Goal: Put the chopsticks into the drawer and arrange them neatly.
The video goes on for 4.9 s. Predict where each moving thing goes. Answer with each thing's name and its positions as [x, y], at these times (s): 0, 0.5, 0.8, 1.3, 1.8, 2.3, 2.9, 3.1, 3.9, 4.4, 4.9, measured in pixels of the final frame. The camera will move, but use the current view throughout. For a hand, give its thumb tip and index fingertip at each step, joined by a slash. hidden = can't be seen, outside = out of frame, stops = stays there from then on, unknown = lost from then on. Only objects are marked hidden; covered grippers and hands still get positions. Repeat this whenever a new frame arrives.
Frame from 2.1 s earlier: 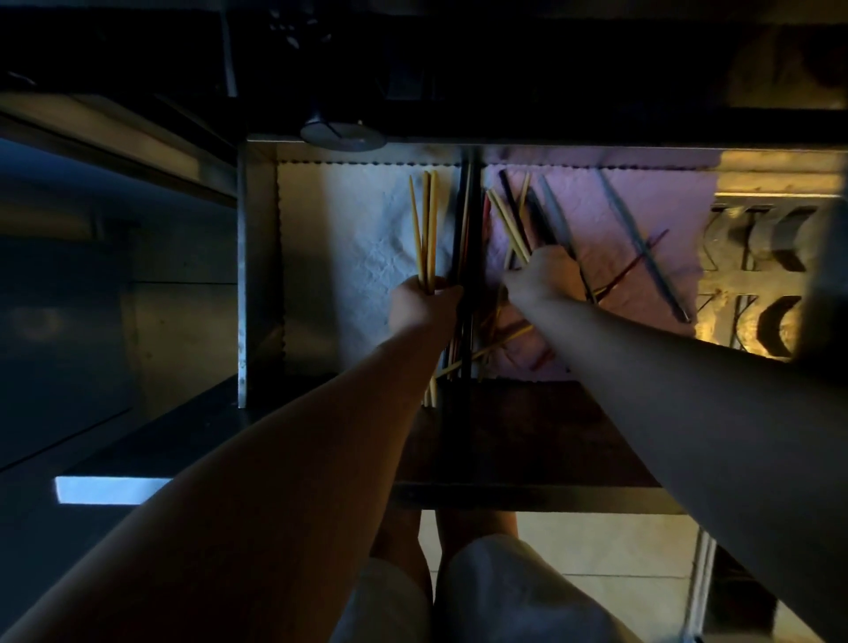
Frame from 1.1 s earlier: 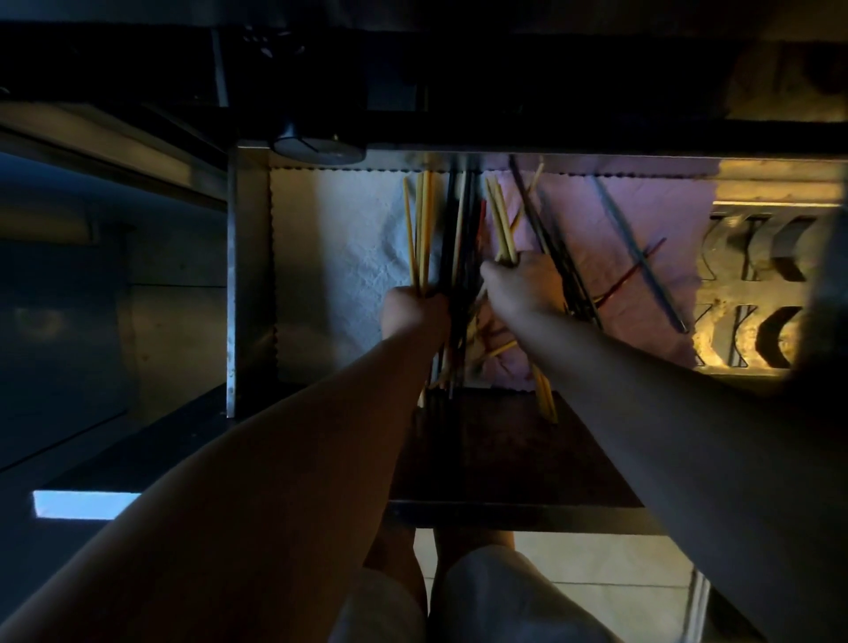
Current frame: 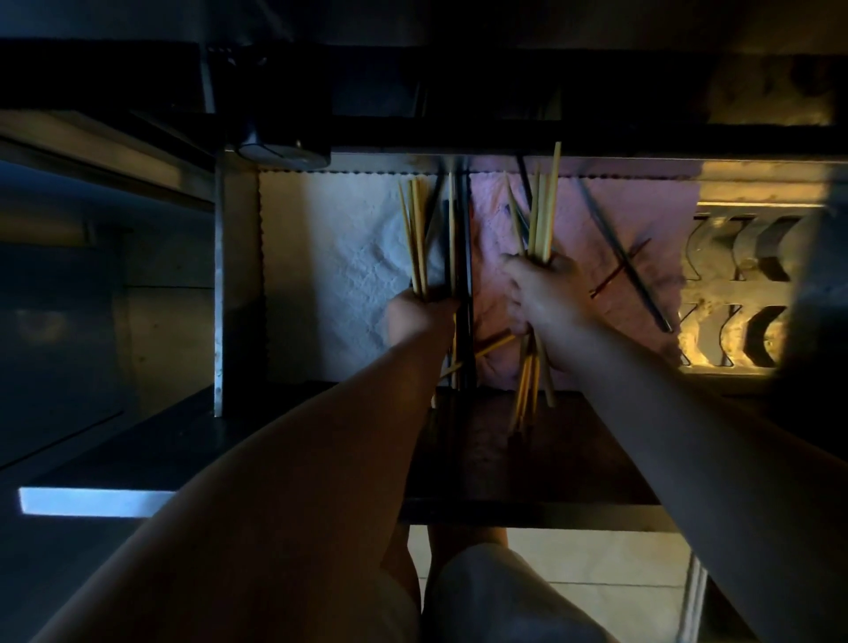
bunch of wooden chopsticks: [423, 292] [433, 288] [424, 286] [394, 286] [350, 298] [328, 300] [331, 293] [352, 291] [392, 288] [405, 286] [432, 282]
bunch of wooden chopsticks: [535, 292] [539, 293] [548, 293] [575, 326] [534, 333] [471, 358] [485, 344] [508, 338] [785, 299] [716, 281] [615, 304]
left hand: [459, 298]/[447, 297] [464, 299]/[456, 313] [449, 288]/[438, 312] [407, 280]/[408, 297] [363, 291]/[367, 304] [346, 293]/[349, 299] [350, 283]/[354, 293] [369, 283]/[374, 293] [400, 272]/[393, 298] [419, 272]/[417, 293] [446, 268]/[449, 290]
right hand: [498, 253]/[505, 262] [499, 256]/[506, 268] [510, 258]/[515, 271] [529, 317]/[532, 325] [490, 325]/[511, 325] [429, 385]/[442, 364] [452, 356]/[463, 355] [468, 342]/[474, 337] [749, 264]/[725, 278] [709, 242]/[697, 255] [627, 247]/[603, 262]

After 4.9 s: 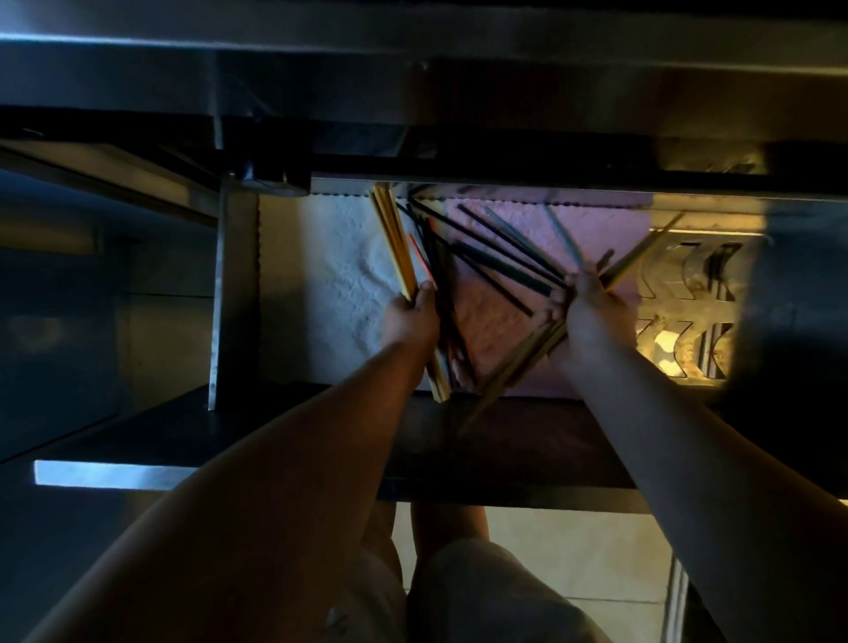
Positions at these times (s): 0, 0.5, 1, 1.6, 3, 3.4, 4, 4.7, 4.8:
bunch of wooden chopsticks: [412, 293] [303, 306] [286, 293] [286, 294] [274, 284] stops
bunch of wooden chopsticks: [570, 316] [413, 331] [343, 300] [342, 302] [321, 286] [322, 286] [325, 287] [313, 288] [315, 287]
left hand: [424, 281]/[428, 301] [313, 293]/[324, 303] [303, 308]/[304, 295] [293, 317]/[287, 292] [316, 336]/[283, 267] [320, 347]/[290, 274] [321, 347]/[313, 276] [315, 349]/[314, 281] [316, 354]/[321, 286]
right hand: [580, 266]/[560, 278] [380, 281]/[371, 299] [318, 275]/[324, 273] [311, 277]/[311, 279] [332, 286]/[340, 266] [336, 295]/[345, 276] [349, 291]/[350, 279] [340, 310]/[338, 298] [350, 315]/[350, 303]

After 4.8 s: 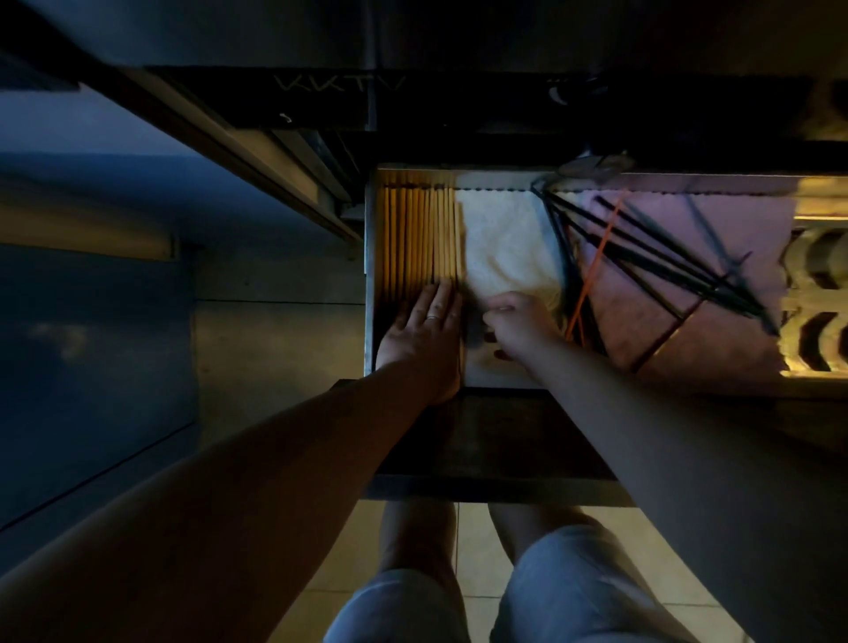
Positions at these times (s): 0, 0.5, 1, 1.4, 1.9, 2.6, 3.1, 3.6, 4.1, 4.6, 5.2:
pair of black chopsticks: [572, 281] [572, 281] [572, 281] [572, 281] [574, 285] [576, 282] [558, 287] [558, 286] [549, 290] [538, 295] [536, 289]
bunch of black chopsticks: [639, 253] [639, 253] [643, 246] [634, 250] [660, 257] [648, 248] [662, 250] [671, 265] [665, 274] [668, 275] [662, 287]
red chopstick: [595, 268] [599, 270] [583, 277] [551, 282] [555, 283] [555, 283] [555, 283] [555, 283] [555, 283] [547, 291] [572, 288]
left hand: [450, 354]/[458, 284] [582, 331]/[560, 295] [575, 302]/[560, 301] [580, 301]/[576, 318] [631, 271]/[617, 289] [606, 259]/[592, 275] [573, 298]/[572, 300] [588, 281]/[571, 286] [580, 282]/[565, 287] [552, 292]/[565, 300] [551, 291]/[570, 293]
right hand: [484, 313]/[478, 301] [622, 314]/[618, 298] [661, 276]/[663, 241] [650, 268]/[652, 254] [683, 268]/[679, 270] [647, 244]/[641, 224] [655, 243]/[651, 240] [670, 253]/[666, 270] [656, 267]/[647, 275] [639, 269]/[647, 293] [641, 283]/[632, 300]

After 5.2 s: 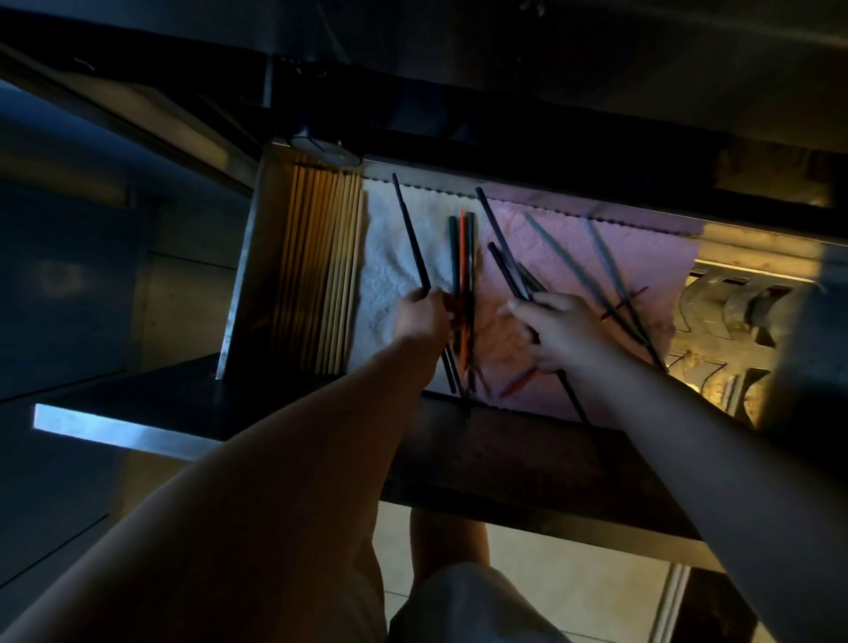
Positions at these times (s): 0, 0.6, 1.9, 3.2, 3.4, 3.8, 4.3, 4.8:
pair of black chopsticks: [427, 289] [363, 283] [360, 283] [365, 277] stops
bunch of black chopsticks: [530, 305] [432, 311] [388, 287] [376, 279] stops
red chopstick: [462, 294] [462, 294] [462, 294] [462, 294] [462, 294] [462, 294] [462, 294] [503, 296]
left hand: [434, 292]/[454, 298] [365, 285]/[373, 290] [348, 332]/[343, 323] [335, 329]/[371, 275] [349, 332]/[381, 281] [433, 342]/[438, 299] [469, 316]/[454, 315] [474, 312]/[471, 297]
right hand: [509, 297]/[498, 312] [410, 278]/[399, 294] [389, 298]/[391, 301] [385, 268]/[392, 256] [416, 281]/[421, 267] [496, 318]/[497, 301] [536, 332]/[530, 317] [535, 332]/[528, 317]

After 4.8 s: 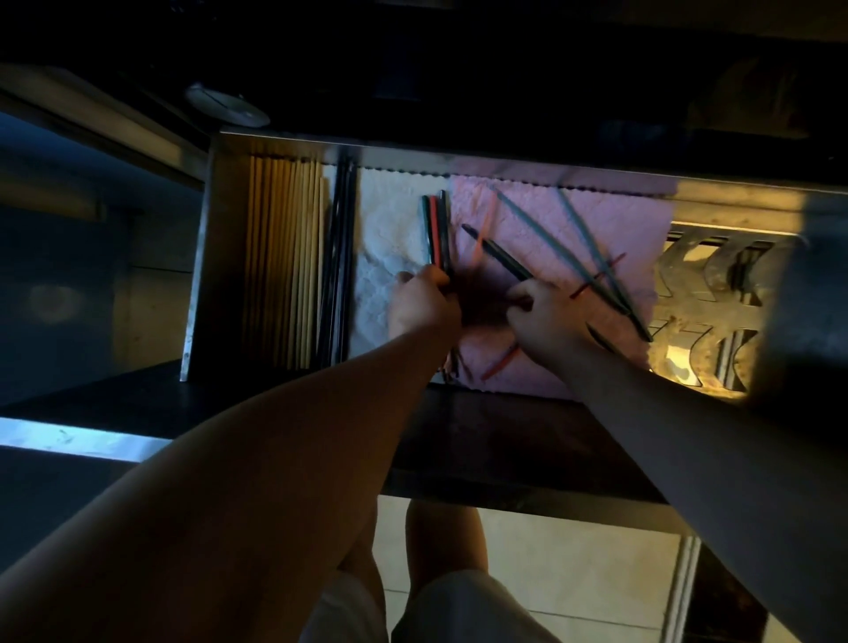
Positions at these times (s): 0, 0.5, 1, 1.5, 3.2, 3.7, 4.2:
bunch of dark green chopsticks: [439, 284] [434, 282] [443, 280] [426, 279] [492, 289] stops
bunch of dark green chopsticks: [543, 289] [543, 289] [543, 289] [546, 288] [603, 286] [642, 289] [602, 258]
left hand: [447, 292]/[443, 278] [425, 277]/[427, 278] [450, 283]/[440, 286] [429, 271]/[431, 275] [506, 277]/[510, 294] unknown
right hand: [511, 308]/[504, 295] [511, 308]/[503, 296] [515, 312]/[505, 302] [511, 291]/[503, 265] [591, 280]/[598, 272] [622, 277]/[623, 281] [579, 253]/[594, 229]

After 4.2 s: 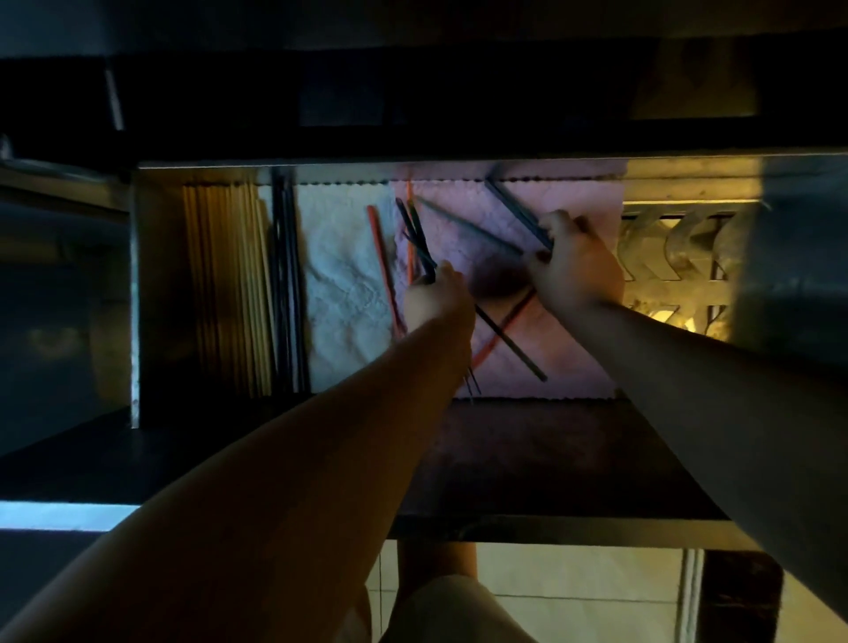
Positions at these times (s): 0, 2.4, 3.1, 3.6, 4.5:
bunch of dark green chopsticks: [441, 292] [466, 282] [300, 300] [297, 289] [301, 291]
bunch of dark green chopsticks: [556, 249] [581, 287] [357, 300] [338, 290] [337, 289]
left hand: [442, 263]/[465, 276] [465, 234]/[490, 263] [306, 286]/[318, 283] [298, 329]/[302, 326] [291, 341]/[312, 281]
right hand: [530, 248]/[543, 221] [567, 278]/[560, 323] [336, 287]/[333, 297] [346, 278]/[339, 283] [331, 270]/[337, 254]

